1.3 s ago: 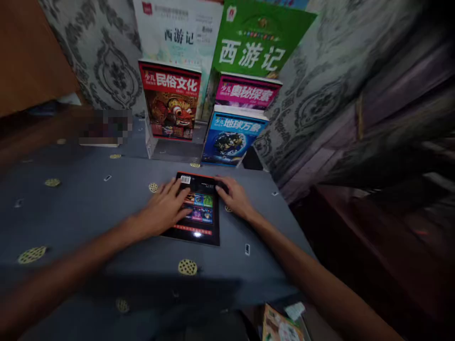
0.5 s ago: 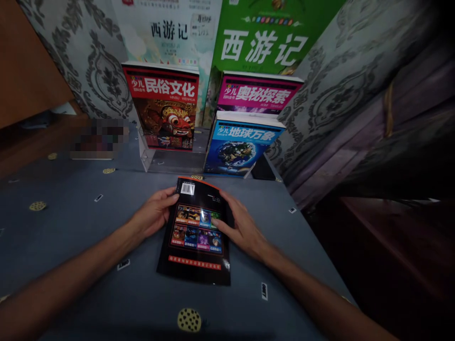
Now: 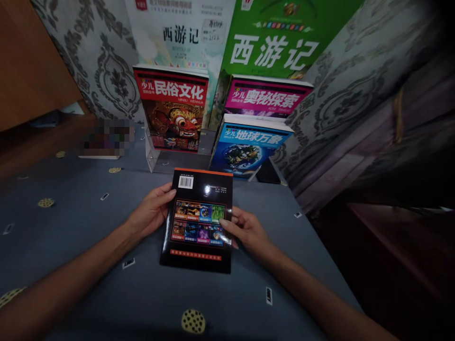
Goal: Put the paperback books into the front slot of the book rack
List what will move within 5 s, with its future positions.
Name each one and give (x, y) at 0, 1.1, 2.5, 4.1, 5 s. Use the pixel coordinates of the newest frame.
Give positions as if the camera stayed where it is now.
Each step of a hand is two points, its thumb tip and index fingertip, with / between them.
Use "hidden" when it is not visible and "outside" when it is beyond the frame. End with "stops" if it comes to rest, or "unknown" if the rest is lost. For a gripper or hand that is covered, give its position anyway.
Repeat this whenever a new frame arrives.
red-titled paperback with sunset landscape cover: (199, 219) (192, 225) (173, 160) (171, 139) (171, 144)
left hand: (182, 193)/(187, 184) (177, 214)/(174, 191) (144, 159)/(147, 154) (143, 135)/(149, 120) (147, 137)/(146, 132)
right hand: (217, 220)/(208, 213) (228, 226)/(211, 218) (199, 164)/(200, 162) (195, 139)/(189, 138) (197, 138)/(193, 115)

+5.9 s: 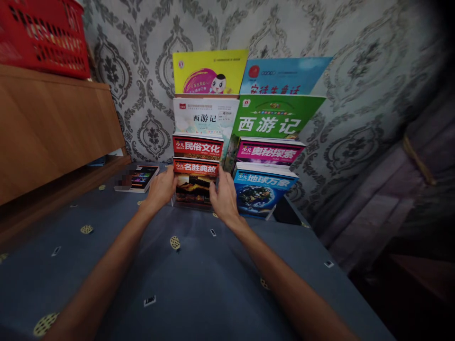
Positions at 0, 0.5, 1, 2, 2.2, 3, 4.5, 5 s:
left hand: (175, 178)/(174, 173) (174, 177)/(174, 172) (174, 178)/(174, 172) (173, 178)/(173, 172) (174, 177)/(173, 172) (156, 174)/(159, 170) unknown
right hand: (213, 182)/(215, 162) (212, 183)/(215, 164) (211, 183)/(215, 164) (210, 184)/(215, 165) (209, 184)/(215, 164) (202, 189)/(196, 175) (192, 198)/(182, 191) (191, 199)/(183, 193)

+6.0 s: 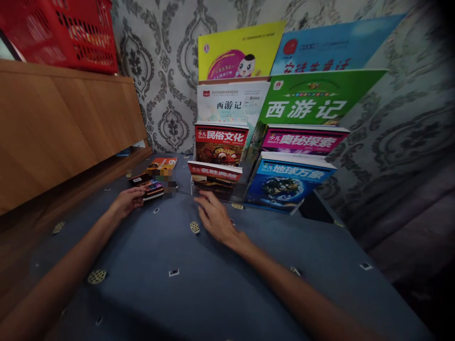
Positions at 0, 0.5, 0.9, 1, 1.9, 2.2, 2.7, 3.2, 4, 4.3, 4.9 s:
orange and black paperback with lion cover: (148, 188) (199, 261) (199, 263) (200, 263) (306, 294) (338, 305) (349, 307) (346, 311) (352, 317) (356, 312) (366, 327)
left hand: (148, 192)/(146, 190) (187, 266)/(189, 272) (167, 249)/(172, 236) (167, 251)/(172, 240) (252, 281)/(254, 259) (282, 295)/(278, 268) (275, 278)/(275, 270) (272, 269)/(271, 263) (251, 247)/(265, 239) (253, 246)/(262, 232) (254, 252)/(262, 238)
right hand: (200, 207)/(191, 201) (195, 227)/(186, 223) (190, 255)/(186, 242) (186, 268)/(184, 250) (277, 307)/(263, 264) (313, 303)/(293, 269) (282, 278)/(265, 249) (358, 299)/(333, 269) (280, 326)/(256, 301) (271, 275)/(253, 258) (340, 276)/(315, 253)

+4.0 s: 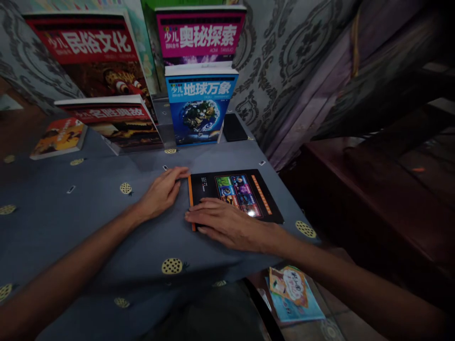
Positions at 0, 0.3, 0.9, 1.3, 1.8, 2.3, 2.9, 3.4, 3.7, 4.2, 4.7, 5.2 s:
orange and black paperback with lion cover: (232, 200) (230, 198) (232, 200) (231, 200) (229, 191) (229, 194) (232, 195) (234, 192) (226, 166) (232, 199) stops
left hand: (179, 183)/(191, 171) (180, 181)/(187, 166) (182, 186)/(189, 171) (183, 186)/(189, 174) (190, 187)/(192, 178) (233, 226)/(226, 191) (214, 218)/(223, 209) (206, 199)/(198, 211) (189, 169)/(181, 186) (210, 205)/(194, 207) (207, 199)/(204, 184) (207, 201)/(207, 185)
right hand: (199, 229)/(183, 222) (196, 197)/(182, 190) (243, 175)/(231, 166) (251, 190)/(241, 174) (250, 162)/(245, 158) (251, 169)/(244, 163) (251, 193)/(239, 178) (268, 199)/(259, 179) (254, 190)/(248, 184) (258, 194)/(254, 197) (253, 191)/(262, 199) (192, 189)/(187, 170)

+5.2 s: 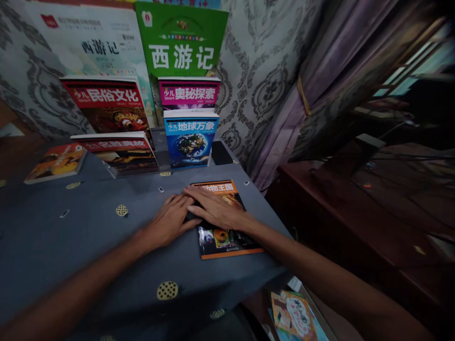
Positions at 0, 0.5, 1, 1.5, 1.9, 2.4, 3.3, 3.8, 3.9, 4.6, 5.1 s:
orange and black paperback with lion cover: (223, 217) (222, 218) (223, 217) (223, 216) (222, 215) (223, 216) (222, 219) (197, 220) (176, 222) (149, 208) (149, 208)
left hand: (199, 219)/(198, 204) (199, 219)/(196, 204) (208, 205)/(205, 198) (207, 205)/(206, 198) (207, 205)/(205, 198) (207, 205)/(205, 199) (206, 204)/(206, 197) (182, 203)/(192, 196) (170, 198)/(181, 194) (186, 211)/(179, 205) (184, 207)/(179, 205)
right hand: (185, 208)/(180, 191) (221, 189)/(213, 179) (234, 209)/(223, 192) (226, 195)/(228, 176) (227, 183)/(227, 170) (192, 301)/(194, 250) (228, 193)/(221, 186) (217, 191)/(212, 188) (209, 194)/(202, 192) (194, 192)/(188, 190) (194, 193)/(188, 191)

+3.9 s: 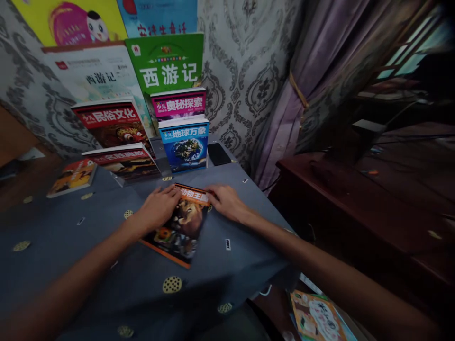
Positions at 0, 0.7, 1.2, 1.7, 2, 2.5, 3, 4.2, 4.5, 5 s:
orange and black paperback with lion cover: (178, 223) (154, 211) (153, 210) (153, 209) (153, 211) (150, 212) (144, 216) (141, 216) stops
left hand: (172, 201)/(182, 196) (187, 212)/(181, 206) (185, 208)/(181, 207) (185, 208)/(181, 206) (187, 210)/(181, 206) (161, 224)/(163, 210) (155, 244)/(154, 218) (153, 243)/(158, 229) (154, 245)/(159, 229) (150, 242)/(156, 228)
right hand: (208, 195)/(202, 193) (194, 194)/(188, 192) (194, 194)/(188, 193) (194, 194)/(189, 192) (193, 195)/(186, 194) (184, 212)/(178, 200) (167, 199)/(165, 188) (173, 236)/(157, 231) (172, 241)/(157, 237) (166, 244)/(155, 241)

